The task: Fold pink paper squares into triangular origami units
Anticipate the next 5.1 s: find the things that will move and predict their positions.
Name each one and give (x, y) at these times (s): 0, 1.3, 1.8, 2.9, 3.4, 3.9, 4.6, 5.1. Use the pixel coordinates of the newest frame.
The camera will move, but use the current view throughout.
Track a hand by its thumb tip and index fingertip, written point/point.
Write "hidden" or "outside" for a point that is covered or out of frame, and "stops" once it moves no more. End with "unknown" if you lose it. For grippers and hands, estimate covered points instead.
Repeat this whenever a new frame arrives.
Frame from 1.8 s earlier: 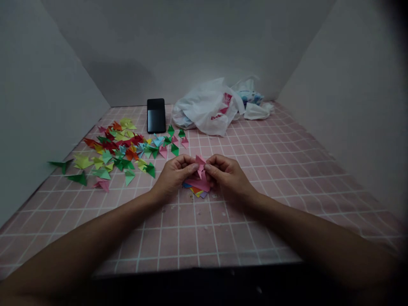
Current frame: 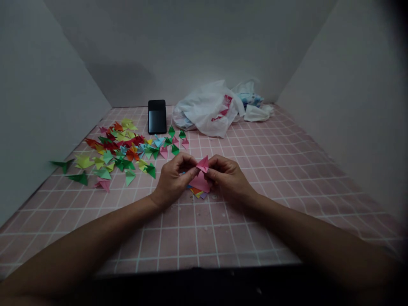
pink folded origami unit: (203, 165) (202, 163) (203, 164) (203, 165) (205, 166) (203, 167) (202, 171) (202, 173)
left hand: (199, 169)/(195, 166) (203, 168)/(200, 168) (203, 172)/(201, 171) (206, 172)/(203, 173) (204, 168)/(203, 174) (209, 171)/(201, 171) (204, 164)/(199, 173) (206, 166)/(197, 173)

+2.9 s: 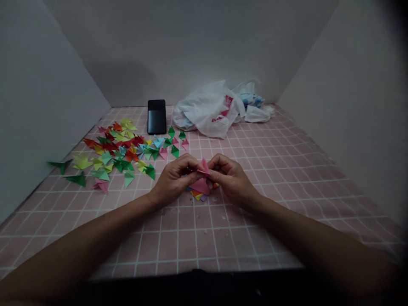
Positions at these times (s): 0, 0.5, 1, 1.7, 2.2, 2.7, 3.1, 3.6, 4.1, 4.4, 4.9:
pink folded origami unit: (203, 167) (205, 168) (204, 169) (202, 173) (202, 175) (201, 174) (202, 175) (203, 175) (204, 176) (204, 178) (202, 180)
left hand: (206, 174)/(203, 175) (204, 171)/(204, 177) (209, 174)/(201, 173) (204, 166)/(199, 175) (206, 169)/(197, 175) (206, 167)/(196, 175) (207, 168)/(196, 176) (204, 166)/(199, 175) (207, 170)/(199, 177) stops

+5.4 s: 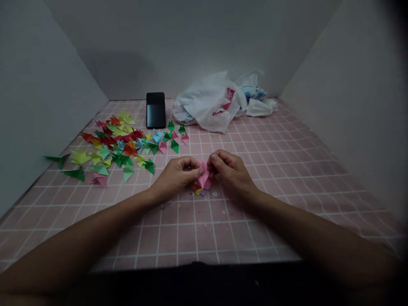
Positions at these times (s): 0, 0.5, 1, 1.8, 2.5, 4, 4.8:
pink folded origami unit: (203, 175) (198, 167) (202, 160) (203, 159) (202, 168) (202, 168) (201, 171)
left hand: (209, 171)/(201, 173) (202, 163)/(194, 163) (202, 162)/(200, 159) (205, 164)/(197, 166) (204, 168)/(199, 171) (202, 169)/(204, 155) (201, 167)/(202, 158)
right hand: (208, 156)/(210, 168) (199, 166)/(205, 175) (202, 163)/(208, 172) (204, 161)/(209, 168) (204, 162)/(208, 166) (203, 162)/(207, 173) (202, 166)/(210, 176)

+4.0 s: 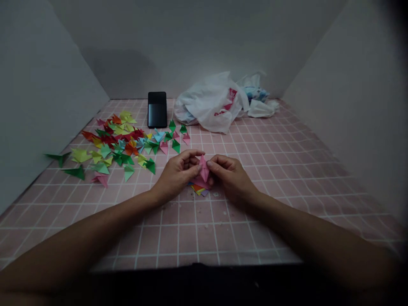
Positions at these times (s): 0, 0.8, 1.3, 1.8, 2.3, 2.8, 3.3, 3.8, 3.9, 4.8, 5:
pink folded origami unit: (203, 168) (203, 171) (203, 171) (203, 173) (204, 175) (202, 177) (203, 171) (203, 162) stops
left hand: (204, 169)/(206, 155) (203, 167)/(204, 158) (202, 167)/(203, 157) (205, 164)/(202, 167) (206, 165)/(203, 170) (206, 164)/(201, 172) (200, 161)/(195, 167) (198, 155)/(191, 158) (198, 154)/(191, 158) (207, 163)/(199, 167) (207, 164)/(199, 167)

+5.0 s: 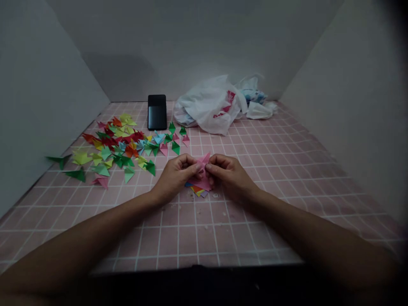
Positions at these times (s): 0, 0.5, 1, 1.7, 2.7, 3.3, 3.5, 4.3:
pink folded origami unit: (203, 163) (202, 167) (202, 168) (202, 168) (202, 168) (201, 169) stops

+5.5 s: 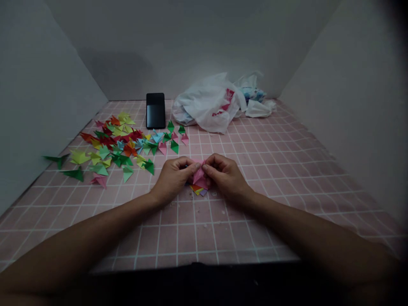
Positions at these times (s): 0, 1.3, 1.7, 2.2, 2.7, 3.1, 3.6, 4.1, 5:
pink folded origami unit: (199, 173) (203, 167) (197, 162) (198, 164) (199, 165) stops
left hand: (204, 164)/(198, 173) (209, 171)/(200, 168) (201, 159)/(195, 161) (203, 163)/(195, 164) stops
right hand: (201, 166)/(207, 171) (208, 158)/(211, 167) (204, 160)/(208, 169) (203, 163)/(207, 168) (203, 166)/(205, 161) (203, 167)/(202, 162) (204, 166)/(200, 166) (206, 164)/(203, 172) (202, 170)/(202, 175)

